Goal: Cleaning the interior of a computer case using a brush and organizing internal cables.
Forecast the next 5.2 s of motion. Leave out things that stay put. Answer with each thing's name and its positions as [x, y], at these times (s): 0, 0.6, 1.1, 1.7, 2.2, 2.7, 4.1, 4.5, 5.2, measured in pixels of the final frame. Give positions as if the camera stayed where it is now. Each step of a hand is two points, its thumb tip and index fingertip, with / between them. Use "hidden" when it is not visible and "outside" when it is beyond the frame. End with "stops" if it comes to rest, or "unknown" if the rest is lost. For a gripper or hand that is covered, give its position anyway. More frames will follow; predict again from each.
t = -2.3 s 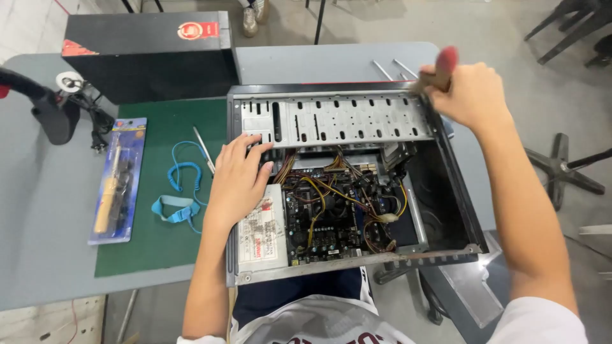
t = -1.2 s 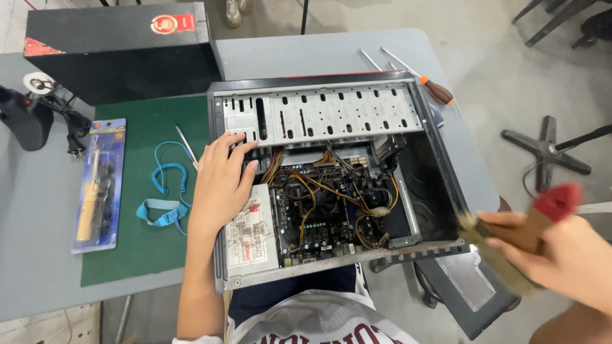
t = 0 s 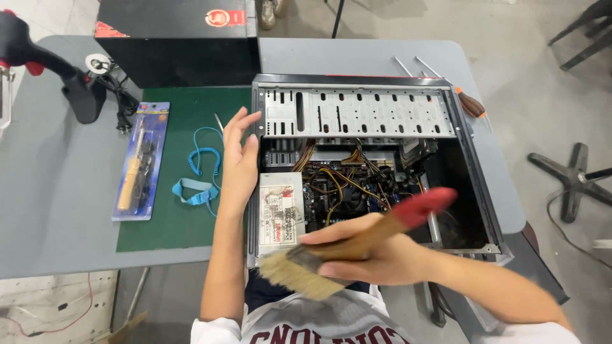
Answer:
wooden paintbrush with red-tipped handle: [349, 248] [277, 191] [283, 211] [282, 196] [283, 168] [279, 146] [303, 75] [305, 72] [379, 65]
left hand: [253, 137]/[260, 116] [253, 152]/[240, 128] [254, 155]/[241, 131] [245, 152]/[242, 133] [266, 237]/[275, 244] [293, 233]/[295, 232] [288, 235]/[295, 237] stops
right hand: [326, 272]/[308, 253] [266, 220]/[248, 205] [268, 242]/[241, 235] [274, 226]/[251, 220] [266, 197]/[235, 172] [261, 163]/[246, 156] [293, 74]/[287, 73] [286, 64]/[290, 69] [366, 54]/[366, 66]

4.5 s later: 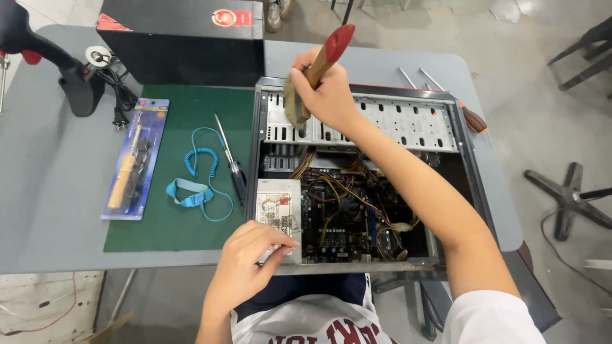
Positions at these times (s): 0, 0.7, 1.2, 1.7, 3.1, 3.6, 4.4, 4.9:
wooden paintbrush with red-tipped handle: [312, 78] [387, 75] [438, 85] [453, 80] [360, 105] [366, 73] [358, 95] [270, 88]
right hand: [293, 69]/[297, 75] [374, 63]/[374, 75] [422, 74]/[420, 84] [451, 80]/[459, 81] [340, 97]/[340, 104] [352, 64]/[349, 66] [344, 87]/[347, 85] [252, 75]/[244, 91]

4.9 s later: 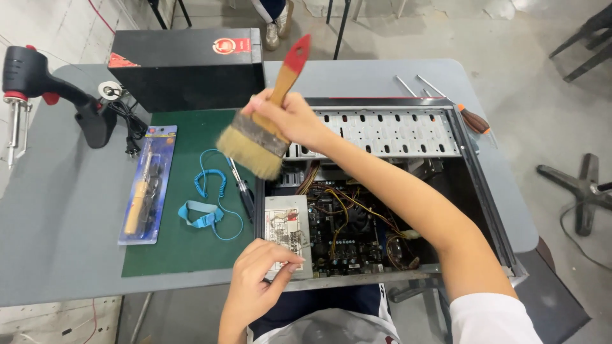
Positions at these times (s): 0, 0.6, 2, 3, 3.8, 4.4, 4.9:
wooden paintbrush with red-tipped handle: [271, 111] [448, 82] [333, 290] [283, 241] [280, 233] [284, 190] [280, 140]
left hand: [294, 261]/[299, 265] [294, 262]/[300, 265] [235, 265]/[255, 262] [207, 268]/[204, 271] [216, 264]/[211, 266] [213, 268]/[210, 267] [212, 269]/[208, 271]
right hand: [253, 101]/[247, 116] [440, 74]/[442, 89] [310, 300]/[296, 309] [262, 254]/[255, 261] [261, 253]/[253, 255] [256, 194]/[265, 199] [258, 139]/[264, 147]

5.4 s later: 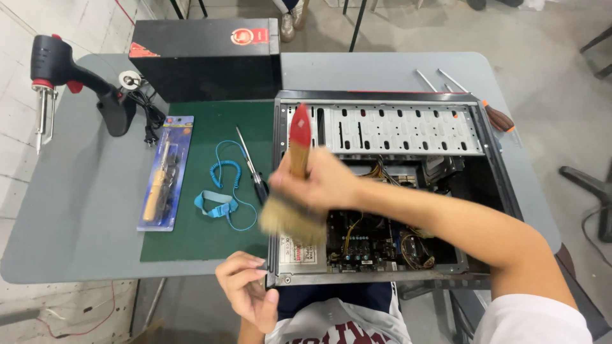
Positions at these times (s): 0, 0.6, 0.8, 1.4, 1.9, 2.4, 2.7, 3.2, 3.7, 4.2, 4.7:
wooden paintbrush with red-tipped handle: [296, 179] [294, 113] [299, 79] [321, 85] [463, 91] [408, 102] [341, 87] [393, 77] [479, 70] [290, 121] [416, 108]
left hand: [270, 292]/[263, 274] [288, 270]/[296, 271] [287, 270]/[295, 272] [285, 270]/[295, 273] [288, 270]/[296, 273] [288, 272]/[296, 275] [289, 273]/[296, 274] [288, 273]/[296, 274] [292, 276]/[296, 274] [288, 269]/[296, 273] [287, 269]/[296, 274]
right hand: [273, 179]/[285, 187] [284, 105]/[302, 122] [295, 58]/[299, 64] [312, 68]/[321, 83] [464, 78]/[470, 90] [400, 102]/[410, 108] [321, 76]/[313, 81] [381, 63]/[388, 77] [471, 53]/[489, 69] [279, 137]/[267, 119] [402, 119]/[392, 108]

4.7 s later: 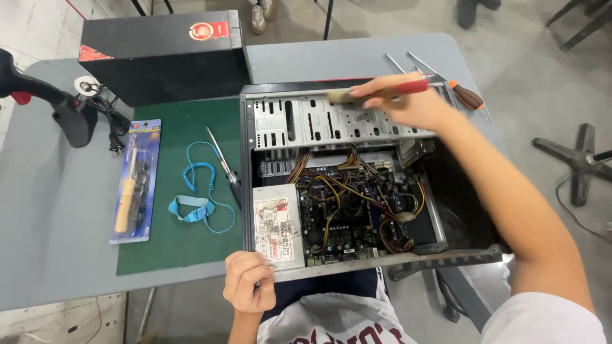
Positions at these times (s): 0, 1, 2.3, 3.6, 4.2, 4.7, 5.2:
wooden paintbrush with red-tipped handle: [377, 93] [299, 85] [369, 91] [459, 125] [405, 236] [310, 270] [545, 182]
left hand: [260, 268]/[270, 272] [258, 270]/[270, 272] [258, 269]/[269, 273] [261, 273]/[269, 274] [261, 271]/[269, 272] [252, 283]/[240, 276] [245, 279]/[242, 277]
right hand: [365, 105]/[354, 95] [281, 81]/[279, 94] [366, 83]/[362, 81] [460, 132]/[464, 130] [386, 239]/[397, 247] [296, 287]/[299, 282] [535, 197]/[529, 181]

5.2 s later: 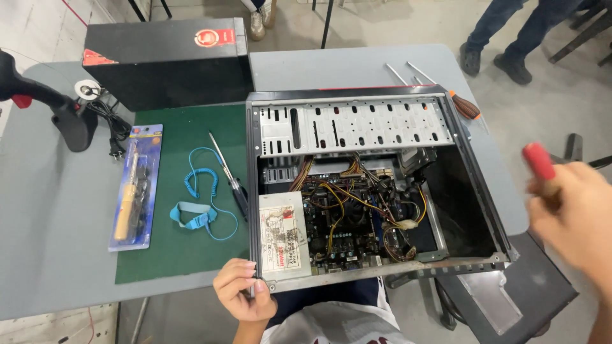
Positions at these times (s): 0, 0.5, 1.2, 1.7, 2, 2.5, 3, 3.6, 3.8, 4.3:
wooden paintbrush with red-tipped handle: [549, 189] [538, 127] [331, 92] [438, 71] [303, 101] [273, 85] [244, 193] [264, 212] [277, 152] [377, 78]
left hand: [257, 284]/[252, 282] [256, 282]/[254, 282] [259, 279]/[255, 279] [259, 279]/[254, 278] [257, 280]/[253, 278] [257, 281]/[254, 280] [217, 303]/[212, 290] [197, 295]/[192, 290] [197, 294]/[193, 288] [202, 279]/[195, 280]
right hand: [539, 203]/[533, 188] [512, 136]/[511, 129] [314, 96]/[318, 87] [438, 78]/[440, 69] [287, 113]/[285, 113] [276, 81]/[265, 80] [245, 211]/[240, 215] [255, 248]/[248, 242] [291, 154]/[270, 155] [364, 83]/[365, 81]

